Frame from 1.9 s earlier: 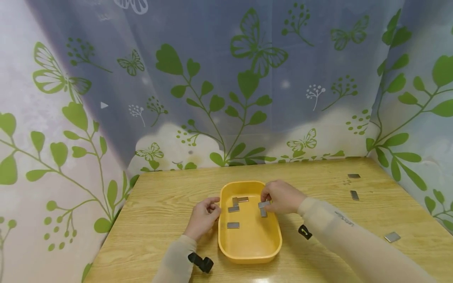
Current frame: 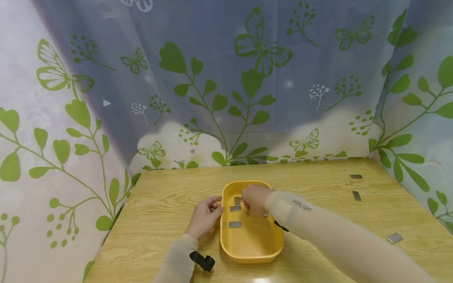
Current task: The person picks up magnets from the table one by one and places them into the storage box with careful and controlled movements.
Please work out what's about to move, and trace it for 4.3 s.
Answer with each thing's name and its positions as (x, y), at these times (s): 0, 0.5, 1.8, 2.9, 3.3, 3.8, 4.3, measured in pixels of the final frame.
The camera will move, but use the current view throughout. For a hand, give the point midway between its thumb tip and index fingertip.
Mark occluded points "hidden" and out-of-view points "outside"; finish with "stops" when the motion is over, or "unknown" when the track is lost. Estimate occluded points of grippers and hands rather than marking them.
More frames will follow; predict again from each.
right hand: (252, 207) (249, 209) (247, 212) (250, 210) (252, 201) (281, 195) (323, 203)

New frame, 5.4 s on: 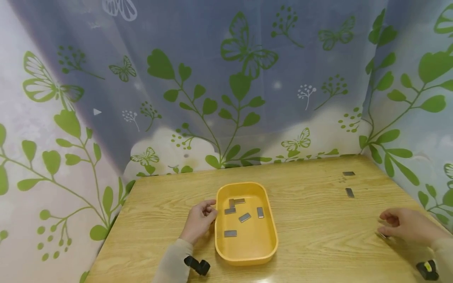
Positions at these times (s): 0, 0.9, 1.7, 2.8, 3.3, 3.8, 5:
silver rectangular magnet: (382, 234) (384, 231) (357, 226) (313, 219) stops
right hand: (370, 218) (372, 227) (348, 223) (307, 217) stops

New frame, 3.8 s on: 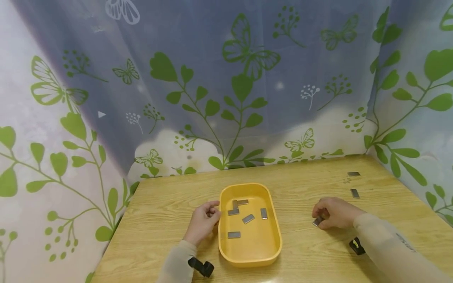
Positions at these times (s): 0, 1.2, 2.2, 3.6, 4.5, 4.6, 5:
silver rectangular magnet: (317, 222) (316, 219) (322, 217) (303, 215) (281, 219) (279, 219) (268, 223)
right hand: (311, 218) (314, 217) (314, 216) (298, 213) (278, 217) (276, 218) (267, 221)

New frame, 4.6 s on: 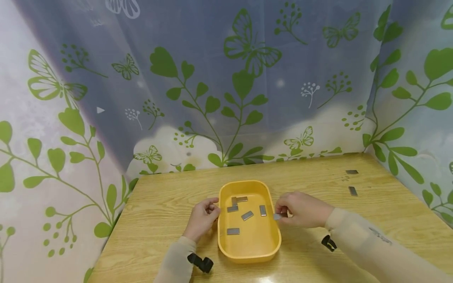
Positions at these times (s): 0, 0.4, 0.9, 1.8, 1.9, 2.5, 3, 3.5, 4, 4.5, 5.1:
silver rectangular magnet: (278, 216) (268, 220) (254, 227) (243, 245) (242, 247) hidden hidden hidden hidden (247, 254) (247, 254)
right hand: (275, 215) (267, 218) (255, 224) (243, 240) (243, 241) (242, 244) (242, 245) (244, 249) (244, 245) (239, 220) (267, 191)

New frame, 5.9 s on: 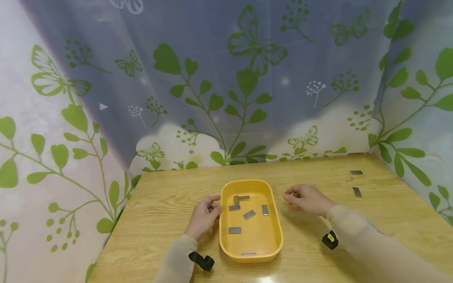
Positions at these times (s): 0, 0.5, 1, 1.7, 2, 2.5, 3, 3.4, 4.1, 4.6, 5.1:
yellow plastic storage box: (251, 220) (251, 220) (267, 228) (277, 231) stops
silver rectangular magnet: (357, 192) (357, 192) (357, 192) (357, 192) (357, 192) (357, 192) (357, 192) (357, 192) (357, 190) (352, 189) (347, 190)
left hand: (222, 198) (223, 199) (236, 205) (243, 208) stops
right hand: (280, 193) (270, 201) (285, 206) (295, 208) (299, 205) (336, 188) (362, 186) (360, 186) (350, 189) (346, 189) (341, 192)

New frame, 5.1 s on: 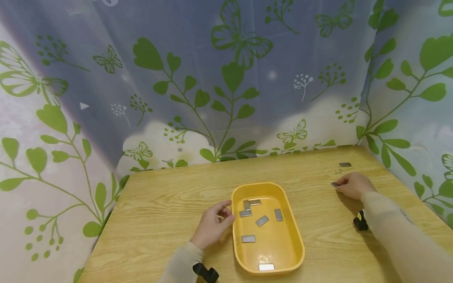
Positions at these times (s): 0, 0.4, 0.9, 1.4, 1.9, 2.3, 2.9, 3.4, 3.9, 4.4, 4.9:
silver rectangular magnet: (335, 184) (332, 187) (326, 190) (326, 191) (326, 190) (323, 190) (326, 191) (330, 192) (329, 192) (330, 194) (323, 189)
right hand: (330, 185) (327, 187) (322, 191) (322, 192) (322, 193) (321, 191) (319, 190) (318, 190) (320, 191) (321, 193) (314, 189)

